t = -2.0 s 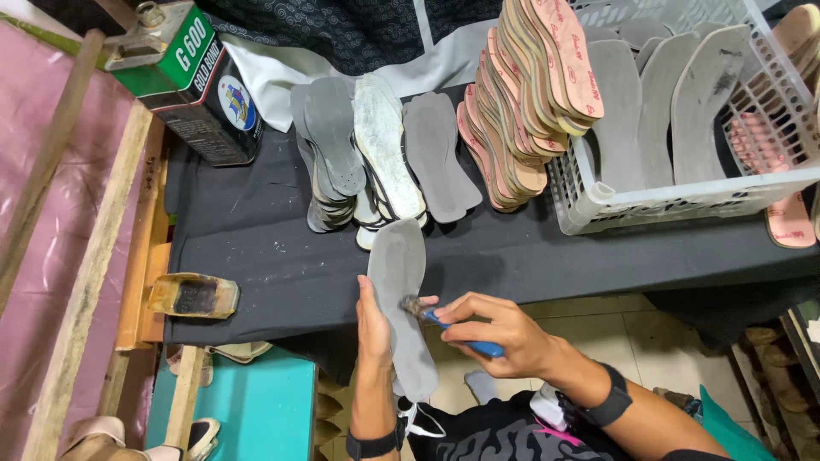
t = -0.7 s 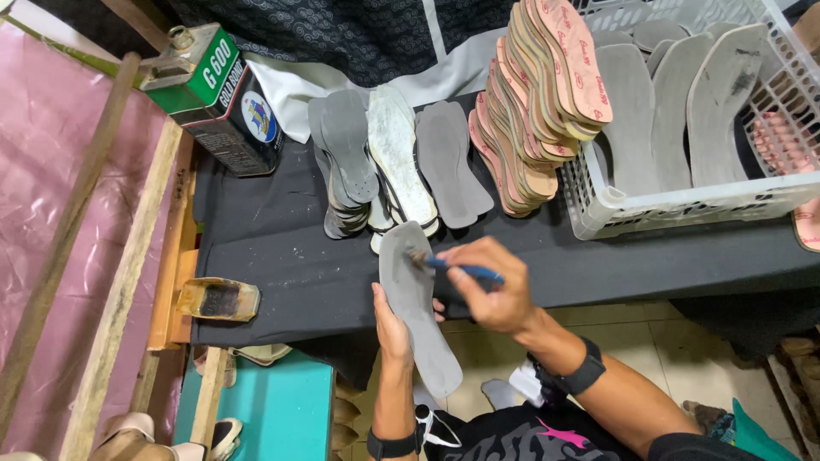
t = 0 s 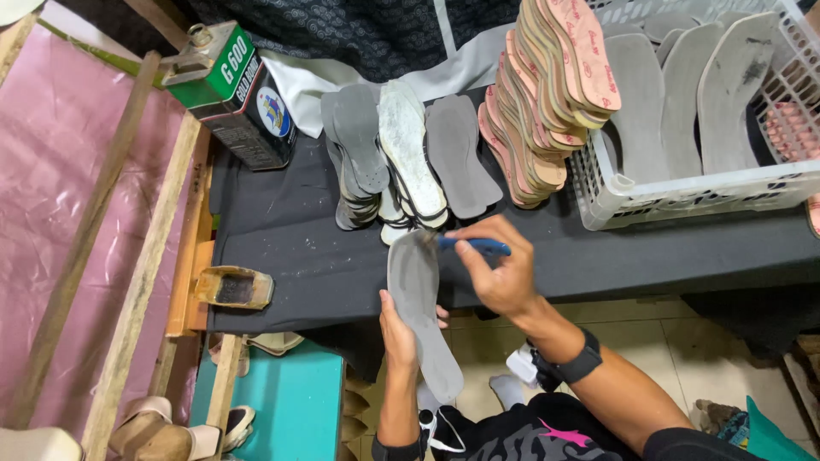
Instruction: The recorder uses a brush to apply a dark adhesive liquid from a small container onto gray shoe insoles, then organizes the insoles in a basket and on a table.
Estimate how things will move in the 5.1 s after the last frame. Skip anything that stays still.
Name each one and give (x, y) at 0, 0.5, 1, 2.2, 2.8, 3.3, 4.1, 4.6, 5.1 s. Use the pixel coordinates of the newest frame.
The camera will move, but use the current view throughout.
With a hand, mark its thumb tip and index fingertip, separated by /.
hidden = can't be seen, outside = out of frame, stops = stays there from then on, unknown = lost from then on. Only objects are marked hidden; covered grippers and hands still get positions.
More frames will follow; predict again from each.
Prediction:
blue-handled glue brush: (466, 243) (426, 309) (407, 350) (401, 342) (398, 326) (395, 364) (386, 347) (380, 341) (372, 375)
gray insole: (422, 316) (407, 339) (394, 355) (379, 364) (381, 350) (388, 351) (388, 342) (376, 329) (354, 333)
left hand: (379, 293)/(428, 288) (336, 335)/(405, 300) (324, 357)/(382, 315) (311, 363)/(371, 327) (336, 330)/(384, 319) (348, 329)/(381, 313) (353, 321)/(384, 313) (343, 325)/(372, 313) (319, 333)/(354, 317)
right hand: (460, 247)/(455, 240) (424, 315)/(420, 308) (411, 359)/(404, 354) (404, 354)/(397, 351) (400, 341)/(391, 338) (405, 378)/(393, 376) (399, 364)/(382, 359) (390, 357)/(376, 353) (379, 383)/(368, 379)

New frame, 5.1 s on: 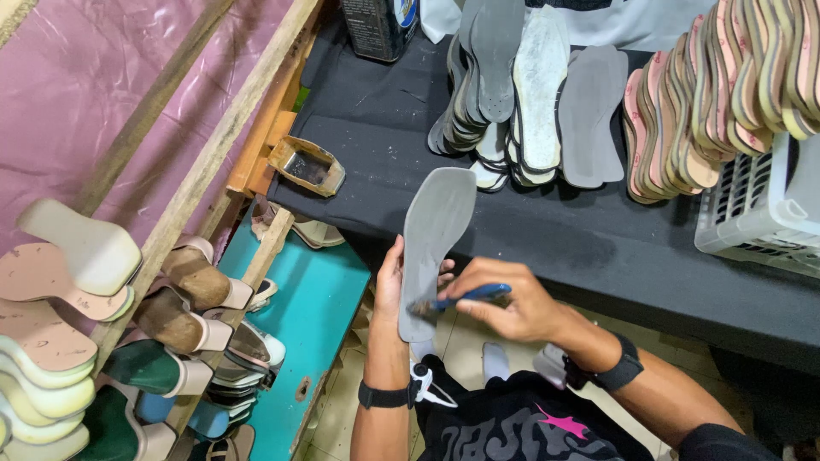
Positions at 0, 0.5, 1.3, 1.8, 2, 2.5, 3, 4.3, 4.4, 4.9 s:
blue-handled glue brush: (460, 300) (455, 317) (487, 283) (482, 275) (489, 249) (488, 257) (466, 247) (374, 210) (375, 197) (345, 220)
gray insole: (428, 254) (419, 246) (441, 250) (441, 246) (449, 241) (448, 224) (429, 193) (366, 146) (370, 147) (359, 152)
left hand: (396, 239)/(433, 239) (388, 232)/(425, 226) (412, 235)/(450, 236) (414, 239)/(445, 229) (423, 241)/(452, 230) (419, 235)/(444, 214) (401, 206)/(424, 193) (340, 161)/(363, 147) (345, 162)/(371, 150) (331, 165)/(354, 150)
right hand: (463, 310)/(455, 301) (460, 329)/(451, 320) (481, 296)/(476, 287) (478, 285)/(474, 277) (483, 260)/(482, 252) (481, 270)/(481, 262) (462, 262)/(458, 253) (366, 215)/(364, 208) (370, 203)/(368, 194) (350, 230)/(341, 217)

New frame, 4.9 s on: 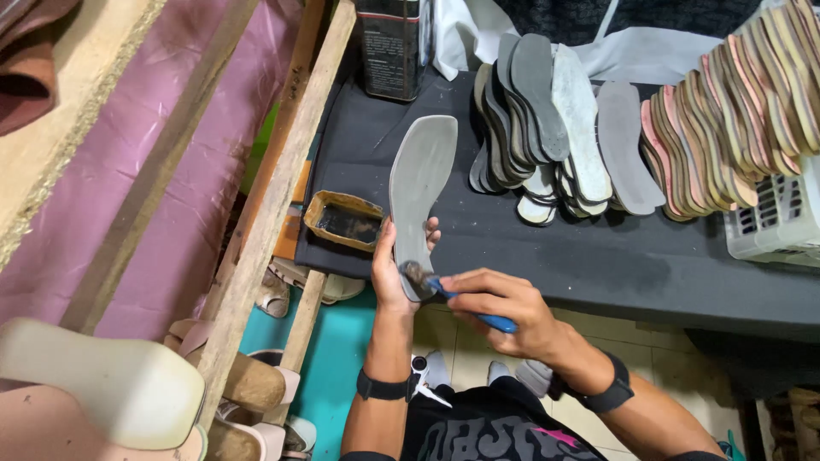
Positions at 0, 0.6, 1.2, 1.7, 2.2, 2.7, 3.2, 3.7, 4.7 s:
blue-handled glue brush: (457, 298) (478, 308) (489, 297) (503, 287) (505, 294) (504, 283) (496, 287) (518, 239) (541, 209)
gray insole: (415, 207) (422, 205) (429, 199) (447, 195) (445, 202) (437, 212) (434, 220) (448, 218) (456, 217)
left hand: (387, 225)/(407, 206) (394, 221)/(408, 197) (400, 214)/(414, 190) (414, 208)/(429, 192) (412, 216)/(430, 194) (404, 228)/(422, 205) (403, 233)/(418, 209) (417, 226)/(433, 207) (426, 220)/(444, 203)
right hand: (463, 308)/(457, 298) (477, 319)/(473, 310) (483, 310)/(482, 301) (495, 305)/(495, 296) (496, 311)/(496, 302) (492, 296)/(492, 289) (483, 300)/(480, 291) (504, 254)/(504, 244) (527, 220)/(530, 210)

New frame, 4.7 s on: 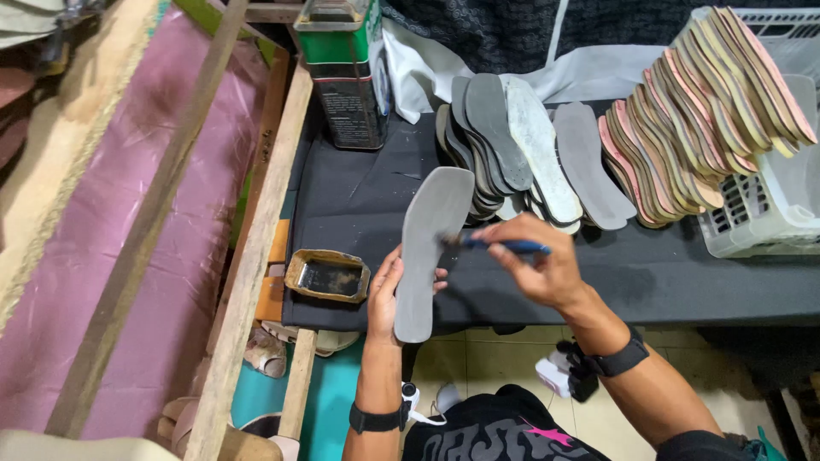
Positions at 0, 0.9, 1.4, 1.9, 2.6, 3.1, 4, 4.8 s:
blue-handled glue brush: (495, 243) (387, 249) (352, 283) stops
gray insole: (425, 252) (330, 319) (322, 343) (405, 295) (708, 266) outside outside outside
left hand: (396, 261)/(412, 240) (301, 340)/(311, 310) (294, 366)/(303, 334) (375, 308)/(386, 282) (684, 250)/(692, 245) outside (747, 176)/(752, 173) (694, 173)/(703, 175)
right hand: (487, 252)/(488, 242) (387, 255)/(385, 243) (384, 310)/(346, 291) (464, 288)/(446, 266) (794, 261)/outside outside outside outside

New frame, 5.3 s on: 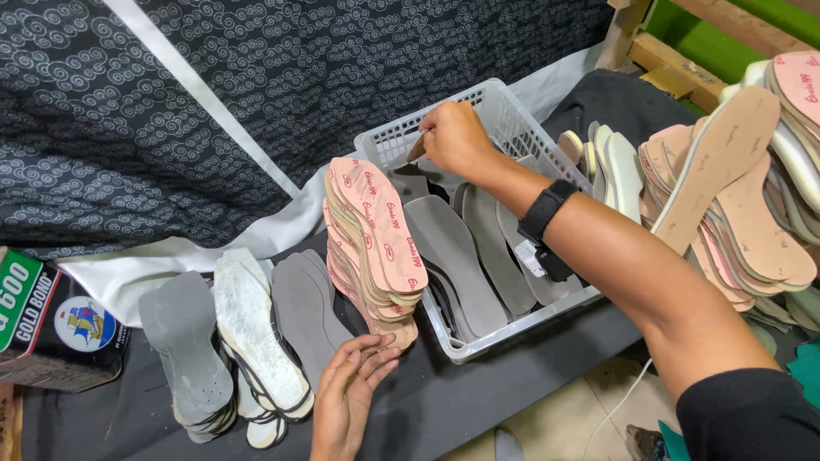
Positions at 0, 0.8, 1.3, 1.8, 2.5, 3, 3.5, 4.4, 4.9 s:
gray insole: (422, 151) (435, 176) hidden hidden hidden hidden hidden hidden hidden
gray insole: (309, 314) (309, 314) (309, 314) (309, 314) (294, 330) outside outside outside outside
left hand: (353, 349)/(377, 338) (357, 367)/(380, 353) (307, 439)/(328, 417) outside outside outside outside outside outside
right hand: (434, 130)/(426, 129) (437, 114)/(422, 119) (457, 309)/(436, 294) (307, 373)/(311, 359) (314, 402)/(341, 346) outside outside outside outside

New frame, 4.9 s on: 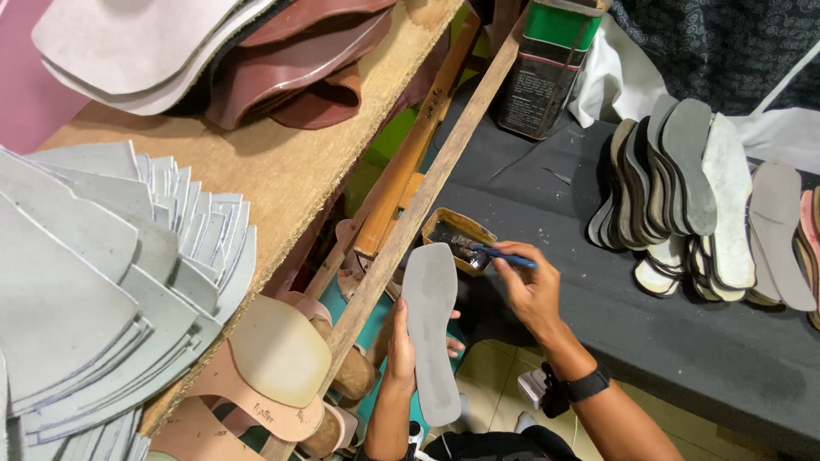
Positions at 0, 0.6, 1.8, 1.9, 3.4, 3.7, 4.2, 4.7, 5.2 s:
blue-handled glue brush: (495, 254) (518, 250) (517, 314) (518, 328) (554, 341) (529, 396) (530, 416) (582, 417) (660, 434)
gray insole: (430, 334) (444, 331) (470, 330) (471, 336) (484, 356) (474, 350) (480, 345) (522, 341) (572, 332)
left hand: (395, 301)/(440, 296) (409, 300)/(460, 296) (441, 313)/(476, 309) (429, 316)/(477, 314) (428, 327)/(495, 325) (414, 321)/(484, 324) (420, 311)/(497, 322) (504, 298)/(552, 301) (560, 292)/(606, 295)
right hand: (497, 263)/(500, 253) (518, 261)/(526, 254) (523, 327)/(527, 318) (524, 343)/(527, 333) (564, 363)/(563, 348) (537, 417)/(535, 408) (530, 445)/(531, 432) (587, 444)/(589, 434) (668, 460)/(673, 449)

